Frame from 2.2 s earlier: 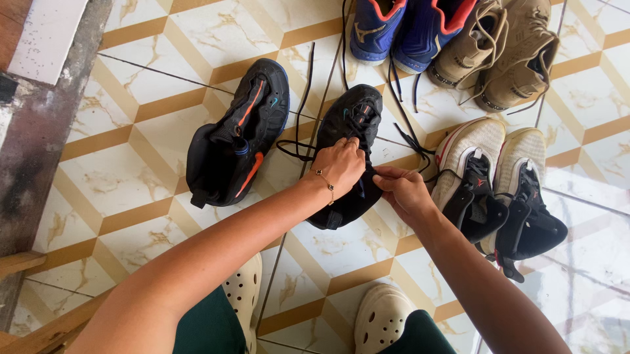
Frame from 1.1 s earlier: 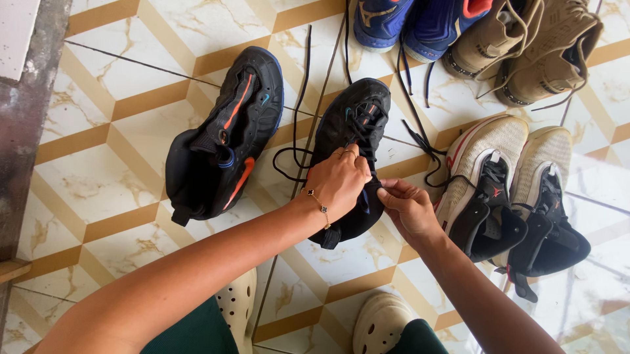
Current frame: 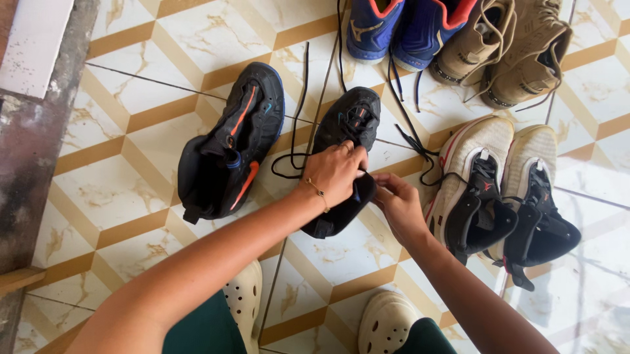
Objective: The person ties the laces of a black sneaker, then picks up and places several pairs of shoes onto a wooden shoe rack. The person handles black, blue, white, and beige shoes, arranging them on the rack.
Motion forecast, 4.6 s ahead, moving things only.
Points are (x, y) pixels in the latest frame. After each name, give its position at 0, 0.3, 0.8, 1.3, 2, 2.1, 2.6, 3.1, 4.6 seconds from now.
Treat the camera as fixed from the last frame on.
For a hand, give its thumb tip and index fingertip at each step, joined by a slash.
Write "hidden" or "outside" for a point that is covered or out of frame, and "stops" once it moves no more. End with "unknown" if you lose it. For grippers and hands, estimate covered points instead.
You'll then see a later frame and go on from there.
black sneaker with orange swoosh and black laces: (345, 160) (345, 164) (343, 164) (349, 165) (350, 168) (349, 168) (350, 164) (368, 177) (371, 171)
left hand: (359, 172)/(360, 164) (337, 187)/(336, 137) (335, 193)/(309, 165) (309, 150)/(299, 156) (332, 175)/(327, 167) (336, 176)/(331, 167) (350, 145)/(345, 146) (387, 143)/(382, 147) (359, 205)/(359, 176)
right hand: (371, 185)/(367, 179) (397, 171)/(397, 171) (426, 177)/(427, 161) (426, 185)/(426, 179) (405, 158)/(404, 147) (390, 163)/(388, 161) (382, 161)/(377, 175) (411, 131)/(401, 132) (387, 162)/(388, 161)

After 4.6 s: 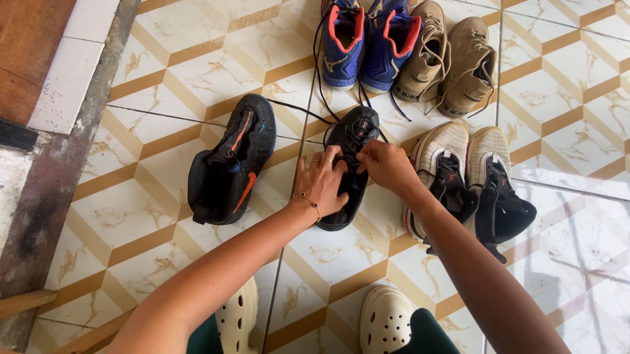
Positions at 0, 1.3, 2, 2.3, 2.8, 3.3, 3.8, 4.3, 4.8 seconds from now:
left hand: (343, 194)/(340, 170) (336, 184)/(337, 181) (356, 181)/(349, 177) (350, 185)/(345, 174) (349, 189)/(347, 183) (354, 192)/(354, 182) (347, 174)/(345, 176) (342, 173)/(346, 166) (315, 101)/(325, 100)
right hand: (362, 156)/(363, 157) (368, 155)/(372, 155) (371, 166)/(369, 162) (373, 173)/(369, 170) (366, 178)/(366, 175) (367, 177)/(368, 173) (367, 175)/(369, 172) (357, 170)/(361, 163) (351, 152)/(346, 150)

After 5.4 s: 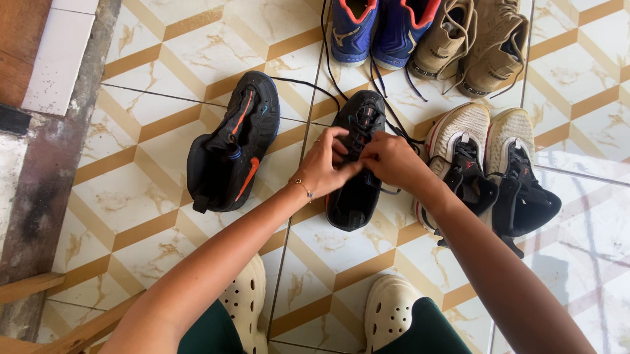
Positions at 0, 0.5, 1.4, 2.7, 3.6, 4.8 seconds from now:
black sneaker with orange swoosh and black laces: (355, 160) (353, 159) (356, 158) (342, 157) (353, 154) (347, 155)
left hand: (356, 168)/(342, 137) (333, 173)/(331, 160) (335, 162)/(338, 165) (328, 137)/(320, 141) (312, 136)/(301, 128) (319, 157)/(305, 155)
right hand: (361, 165)/(360, 158) (353, 170)/(355, 166) (349, 170)/(352, 159) (325, 178)/(340, 184) (348, 179)/(373, 163) (369, 186)/(356, 173)

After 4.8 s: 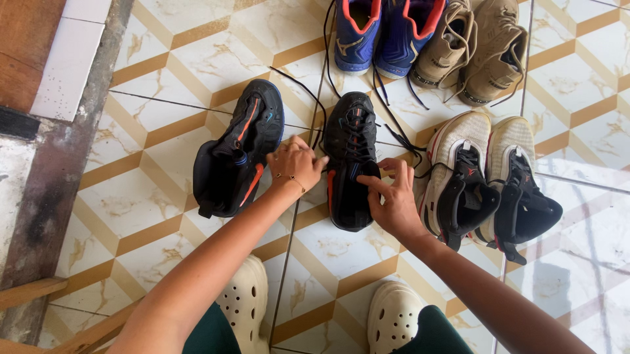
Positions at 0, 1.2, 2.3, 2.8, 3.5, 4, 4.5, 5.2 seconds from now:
black sneaker with orange swoosh and black laces: (350, 161) (351, 176) (351, 179) (347, 184) (343, 177) stops
left hand: (323, 163)/(309, 161) (345, 177)/(345, 172) (355, 164)/(340, 153) (361, 110)/(362, 116) (370, 179)/(364, 174) (371, 161)/(365, 163) (361, 140)/(362, 156) (363, 180)/(364, 176)
right hand: (373, 192)/(360, 179) (364, 194)/(366, 189) (449, 129)/(449, 121) (434, 139)/(433, 133) (372, 185)/(371, 180) (391, 187)/(386, 181) stops

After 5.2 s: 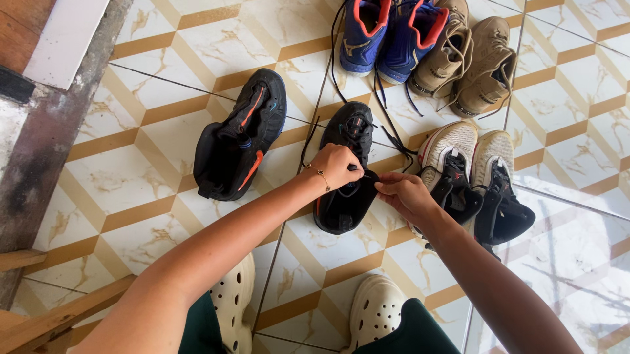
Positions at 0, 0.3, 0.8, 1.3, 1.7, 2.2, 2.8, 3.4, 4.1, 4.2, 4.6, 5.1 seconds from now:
black sneaker with orange swoosh and black laces: (345, 169) (346, 168) (346, 168) (344, 167) (346, 169) (351, 168) (352, 167) (351, 167) (344, 159) (347, 158) (360, 133) (360, 135)
left hand: (360, 173)/(361, 170) (357, 172)/(356, 169) (363, 178)/(362, 175) (358, 171)/(355, 160) (366, 176)/(360, 173) (358, 208)/(354, 156) (360, 186)/(360, 167) (332, 159)/(333, 173) (330, 179)/(322, 168) (331, 174)/(325, 164) (351, 144)/(341, 128) (358, 102)/(354, 122)
right hand: (382, 184)/(378, 178) (381, 184)/(378, 177) (381, 184)/(377, 175) (372, 183)/(370, 175) (378, 183)/(373, 180) (408, 172)/(401, 170) (463, 159)/(465, 155) (391, 157)/(378, 169) (355, 181)/(363, 179) (359, 179)/(366, 176) (388, 140)/(391, 145) (423, 139)/(426, 132)

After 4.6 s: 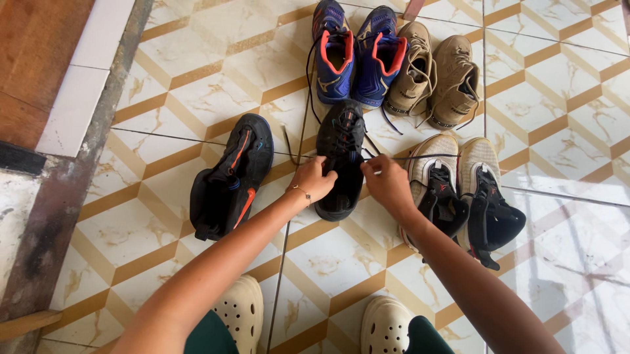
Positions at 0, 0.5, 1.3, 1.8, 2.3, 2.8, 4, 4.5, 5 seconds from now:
blue sneaker with red collar: (333, 52) (333, 52) (333, 52) (333, 39) (330, 8) outside hidden hidden hidden
left hand: (334, 171)/(324, 157) (332, 133)/(332, 151) (326, 112)/(324, 114) (337, 76)/(313, 92) (332, 82)/(333, 96) (339, 41)/(345, 64) unknown
right hand: (365, 164)/(370, 167) (399, 158)/(401, 150) (388, 136)/(385, 134) (350, 73)/(352, 85) (343, 66)/(337, 69) outside unknown

